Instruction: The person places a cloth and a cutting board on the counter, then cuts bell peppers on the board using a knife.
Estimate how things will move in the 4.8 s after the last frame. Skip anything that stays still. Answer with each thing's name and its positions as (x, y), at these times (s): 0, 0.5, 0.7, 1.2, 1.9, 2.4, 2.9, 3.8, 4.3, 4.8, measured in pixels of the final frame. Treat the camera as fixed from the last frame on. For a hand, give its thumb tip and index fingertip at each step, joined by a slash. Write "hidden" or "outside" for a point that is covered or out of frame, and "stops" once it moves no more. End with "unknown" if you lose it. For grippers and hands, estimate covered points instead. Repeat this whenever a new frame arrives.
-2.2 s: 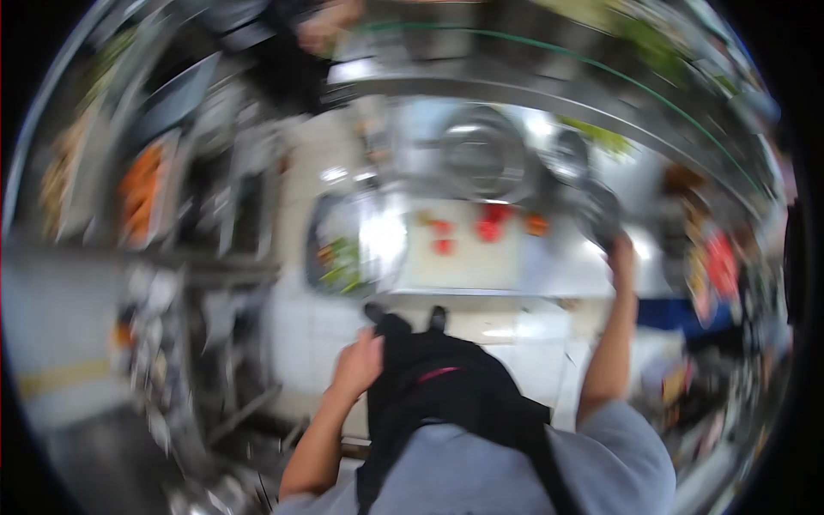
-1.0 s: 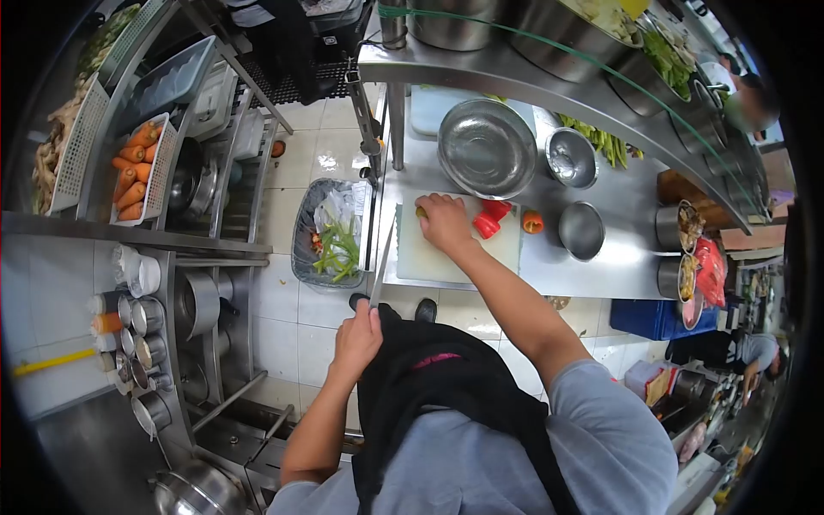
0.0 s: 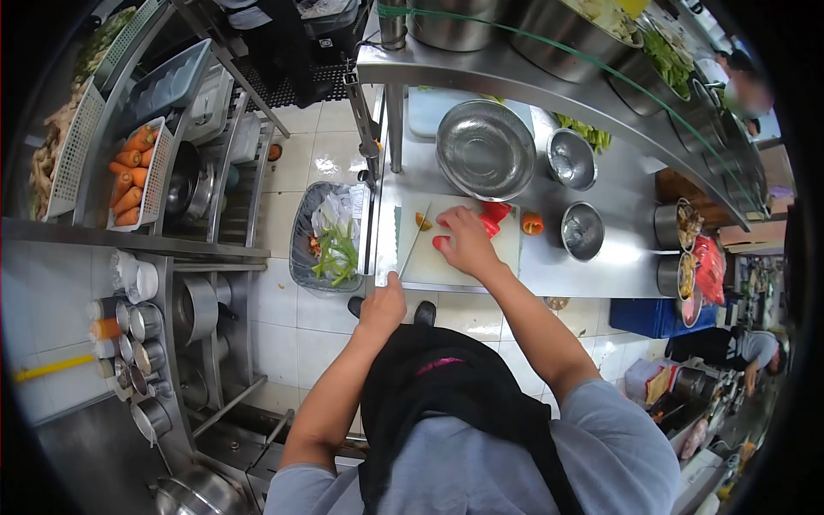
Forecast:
kitchen knife with yellow handle: (409, 254) (411, 289) (414, 296) (416, 292) (419, 291) (424, 295) (429, 294) (434, 280) (440, 294) (421, 292)
small red pepper piece: (444, 221) (444, 221) (444, 221) (444, 221) (448, 221) (452, 257) (453, 256) (457, 263) (459, 260) (449, 255)
left hand: (393, 293)/(390, 286) (396, 331)/(388, 327) (399, 337)/(391, 333) (405, 324)/(397, 323) (399, 332)/(390, 330) (407, 329)/(398, 327) (413, 324)/(404, 322) (417, 316)/(407, 312) (427, 325)/(418, 321) (409, 325)/(400, 323)
right hand: (444, 241)/(439, 226) (440, 259)/(443, 250) (440, 263)/(443, 253) (439, 262)/(443, 251) (450, 227)/(456, 218) (456, 264)/(456, 254) (456, 262)/(458, 253) (463, 269)/(463, 260) (466, 268)/(468, 262) (450, 266)/(452, 248)

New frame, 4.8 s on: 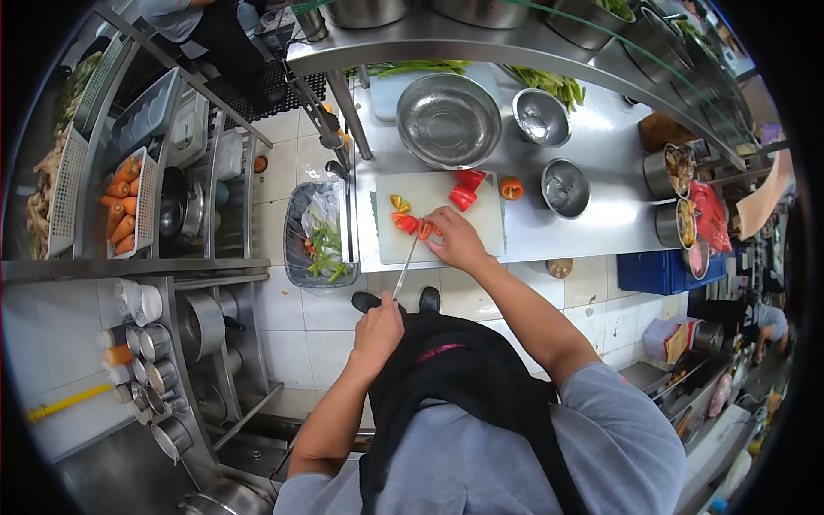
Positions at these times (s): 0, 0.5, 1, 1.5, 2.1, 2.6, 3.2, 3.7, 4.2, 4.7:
kitchen knife with yellow handle: (404, 270) (407, 269) (409, 261) (417, 259) (385, 255) (397, 264) (405, 256) (407, 250) (382, 267) (389, 265)
left hand: (396, 305)/(388, 305) (400, 306)/(391, 305) (402, 301)/(393, 300) (408, 294)/(399, 294) (382, 299)/(374, 297) (391, 303)/(382, 301) (399, 298)/(391, 296) (401, 293)/(393, 288) (373, 309)/(364, 306) (382, 305)/(373, 302)
right hand: (431, 241)/(428, 223) (430, 237)/(429, 228) (431, 237)/(428, 225) (438, 232)/(437, 222) (415, 231)/(416, 216) (425, 218)/(427, 214) (421, 228)/(421, 219) (424, 229)/(425, 220) (408, 230)/(402, 228) (416, 233)/(409, 227)

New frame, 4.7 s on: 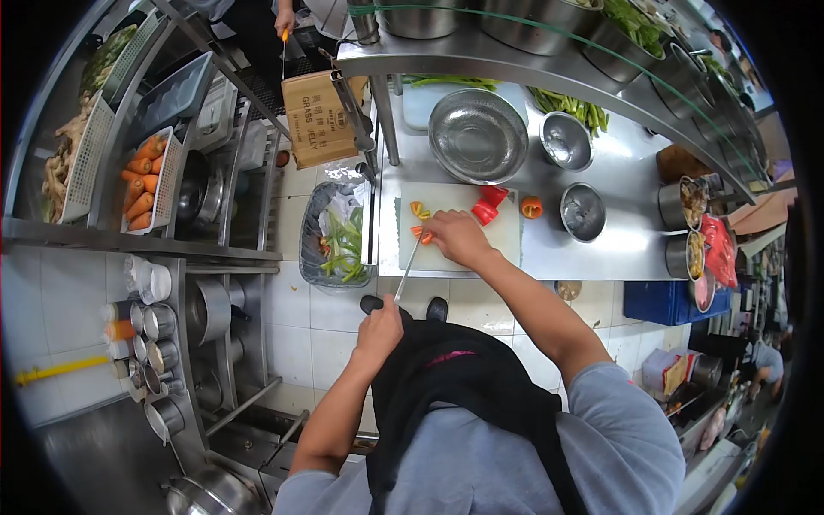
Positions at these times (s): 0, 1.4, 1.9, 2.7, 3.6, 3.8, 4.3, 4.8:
kitchen knife with yellow handle: (407, 270) (385, 267) (382, 264) (384, 265) (387, 254) (384, 260) (401, 257) (410, 249)
small steel bowl: (582, 212) (582, 212) (582, 212) (582, 212) (582, 212) (576, 214) (655, 202) (655, 202)
handful of chopped pepper pieces: hidden (434, 239) (431, 226) (439, 234) (578, 218) (571, 215) (652, 202) (652, 202)
left hand: (396, 309)/(388, 305) (382, 312)/(374, 310) (385, 302)/(379, 309) (390, 304)/(386, 305) (387, 295)/(386, 297) (385, 301)/(382, 305) (392, 296)/(387, 286) (396, 290)/(391, 289)
right hand: (437, 241)/(431, 235) (432, 240)/(435, 238) (431, 231)/(434, 226) (436, 234)/(439, 228) (612, 211)/(618, 213) (592, 232)/(592, 234) (696, 217)/(698, 224) (749, 154)/(756, 157)

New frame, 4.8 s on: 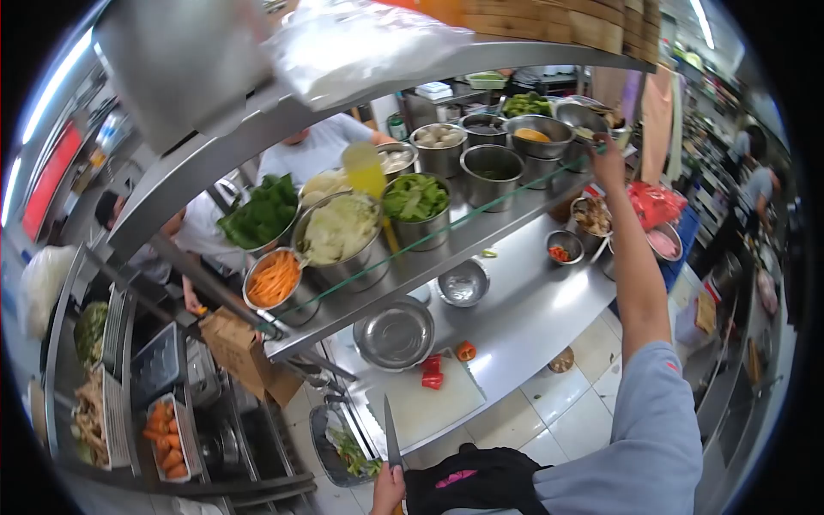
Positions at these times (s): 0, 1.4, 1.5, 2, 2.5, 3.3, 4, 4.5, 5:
kitchen knife with yellow handle: (391, 435) (401, 444) (400, 446) (400, 440) (424, 440) (483, 486) (538, 419) (462, 422) (421, 474)
yellow cloth: hidden hidden hidden hidden outside outside (532, 432) (522, 371) (490, 371)
left hand: (397, 466)/(394, 468) (410, 475)/(408, 481) (410, 476)/(408, 482) (399, 465)/(399, 470) (402, 461)/(395, 462) (449, 500)/(449, 492) (493, 453)/(511, 438) (429, 464)/(440, 445) (429, 501)/(418, 494)
right hand: (586, 143)/(595, 135) (518, 348)/(528, 333) (505, 361)/(514, 343) (445, 413)/(443, 400) (535, 495)/(539, 491) outside (531, 418)/(529, 413) (518, 363)/(519, 359) (435, 389)/(427, 374)

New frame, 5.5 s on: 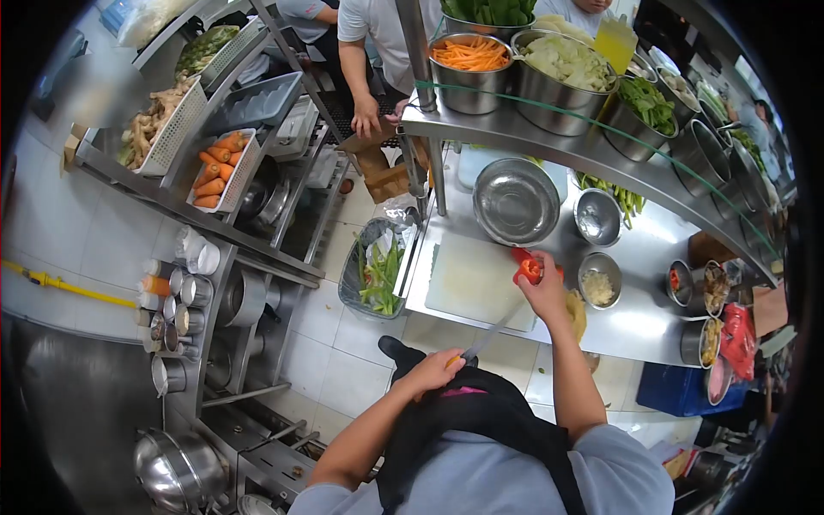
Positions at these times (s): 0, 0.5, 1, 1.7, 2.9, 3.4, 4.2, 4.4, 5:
kitchen knife with yellow handle: (487, 337) (430, 317) (447, 316) (466, 317) (439, 313) (423, 315) (439, 317) (440, 316) (429, 320)
red bell pepper section: (529, 270) (477, 276) (475, 278) (522, 259) stops
red bell pepper section: (520, 255) (520, 255) (520, 255) (528, 257) (469, 276) (467, 276) (467, 278) (469, 279) (506, 271)
left hand: (460, 363)/(463, 355) (411, 353)/(402, 354) (427, 350)/(418, 350) (440, 349)/(432, 350) (419, 351)/(410, 352) (406, 354)/(397, 356) (418, 355)/(409, 356) (419, 351)/(411, 351) (409, 358)/(400, 359)
right hand: (520, 277)/(532, 256) (477, 290)/(481, 263) (479, 290)/(476, 266) (526, 265)/(538, 247) (468, 288)/(471, 265) (470, 283)/(466, 264) (478, 284)/(465, 268) (480, 286)/(471, 270) (554, 265)/(561, 245)

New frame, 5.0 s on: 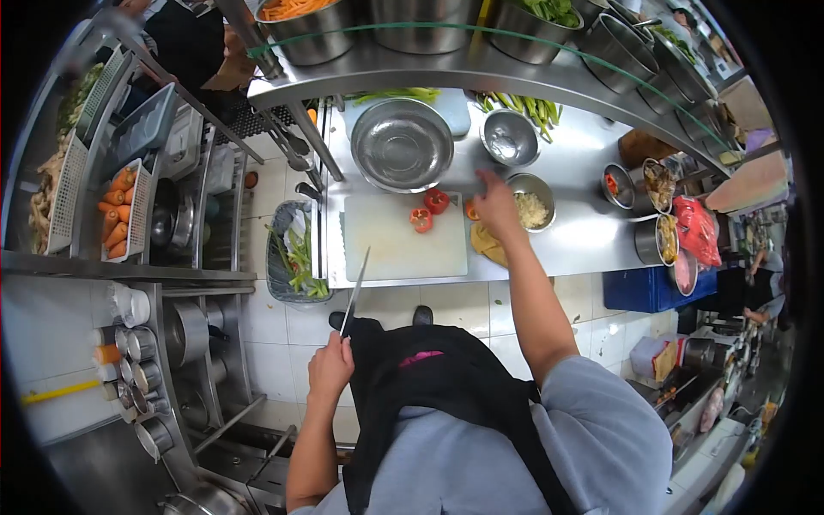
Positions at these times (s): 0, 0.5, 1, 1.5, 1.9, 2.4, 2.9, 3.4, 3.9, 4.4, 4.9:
kitchen knife with yellow handle: (354, 295) (351, 301) (351, 289) (364, 287) (386, 292) (354, 281) (336, 284) (348, 299) (362, 298) (360, 295) (354, 291)
orange bell pepper: (471, 209) (473, 216) (381, 239) (384, 240) (444, 245) (428, 260) (374, 247) (376, 243) (373, 242) (367, 239) (356, 238)
left hand: (347, 341)/(339, 344) (346, 344)/(338, 348) (348, 335)/(341, 339) (358, 329)/(349, 331) (374, 331)/(368, 333) (348, 320)/(343, 322) (338, 328)/(334, 331) (350, 334)/(351, 338) (357, 337)/(354, 342) (354, 331)/(354, 339) (347, 329)/(349, 340)
right hand: (471, 199)/(474, 176) (482, 212)/(477, 204) (390, 233)/(394, 232) (396, 236)/(402, 236) (452, 243)/(448, 243) (432, 256)/(430, 251) (378, 234)/(383, 236) (379, 254)/(380, 238) (375, 249)/(386, 243) (384, 239)/(385, 236) (369, 242)/(363, 237)

